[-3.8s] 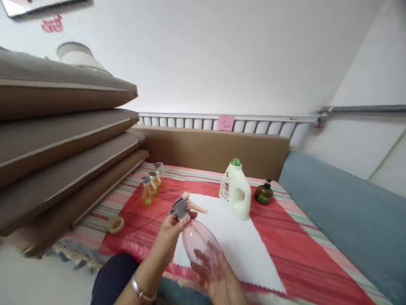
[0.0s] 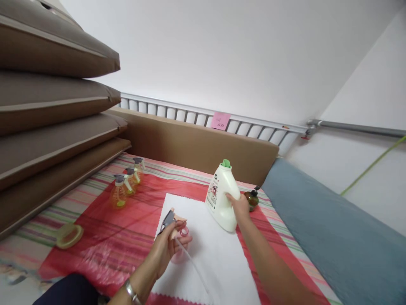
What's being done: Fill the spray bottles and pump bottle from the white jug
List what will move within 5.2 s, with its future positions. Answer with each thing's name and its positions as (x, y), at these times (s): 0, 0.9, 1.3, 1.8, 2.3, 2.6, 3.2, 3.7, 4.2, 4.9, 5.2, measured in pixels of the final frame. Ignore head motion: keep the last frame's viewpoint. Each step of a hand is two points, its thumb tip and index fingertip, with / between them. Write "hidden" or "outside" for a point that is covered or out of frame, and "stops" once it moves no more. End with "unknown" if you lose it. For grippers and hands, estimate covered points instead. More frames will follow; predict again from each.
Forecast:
pink translucent spray bottle: (181, 246) (179, 250) (180, 250) (178, 252) stops
white jug with green spout: (223, 197) (264, 281) (255, 275) (252, 271) (256, 269) (256, 267) (257, 263) stops
right hand: (228, 192)/(232, 194) (260, 260)/(258, 247) (249, 261)/(247, 243) (245, 256)/(244, 237) (243, 254)/(245, 236) (242, 253)/(247, 237) (242, 250)/(246, 233) (241, 248)/(244, 232) stops

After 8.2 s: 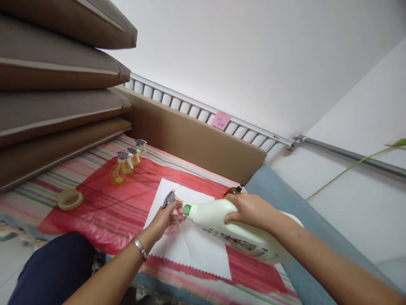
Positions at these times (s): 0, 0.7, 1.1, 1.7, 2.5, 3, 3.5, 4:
grey and pink spray head with tube: (170, 199) (169, 199) (169, 197) (171, 197) (173, 199) (176, 197) (225, 187) (194, 193)
white jug with green spout: (237, 229) (236, 234) (238, 236) (214, 186) (202, 183) stops
right hand: (225, 219)/(230, 208) (226, 223)/(230, 213) (242, 218)/(244, 215) (218, 187)/(221, 192) (189, 214)/(188, 205) (180, 209)/(178, 203) (216, 192)/(219, 187) (190, 201)/(192, 196)

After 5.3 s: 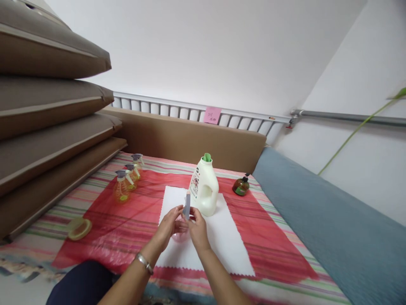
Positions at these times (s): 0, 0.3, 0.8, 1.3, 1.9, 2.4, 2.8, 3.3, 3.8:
left hand: (179, 207)/(184, 206) (187, 215)/(185, 208) (186, 214)/(186, 210) (187, 215)/(184, 211) (187, 218)/(185, 210) (185, 218)/(186, 211) (187, 220)/(188, 212) (188, 223)/(187, 209) (187, 219)/(185, 209)
right hand: (185, 215)/(185, 209) (186, 215)/(185, 209) (190, 201)/(191, 195) (184, 202)/(186, 203) (182, 204)/(183, 206) stops

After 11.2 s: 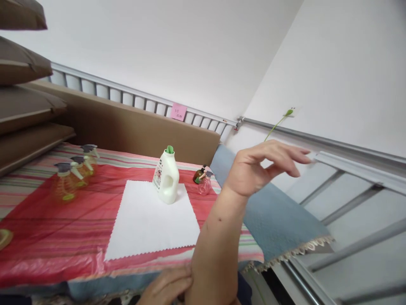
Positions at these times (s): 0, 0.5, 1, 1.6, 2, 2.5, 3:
yellow spray bottle: (65, 183) (65, 183) (65, 183) (100, 183) (130, 211) stops
left hand: (181, 298)/(197, 278) (156, 209)/(178, 210) (117, 194)/(126, 192) (94, 188)/(102, 195) (125, 197)/(132, 190) (138, 199)/(139, 196) (138, 198)/(139, 193)
right hand: (246, 144)/(235, 138) (195, 147)/(196, 140) (83, 152)/(82, 154) (107, 166)/(112, 170) (139, 193)/(143, 195) (139, 193)/(141, 196) (137, 194)/(139, 197)

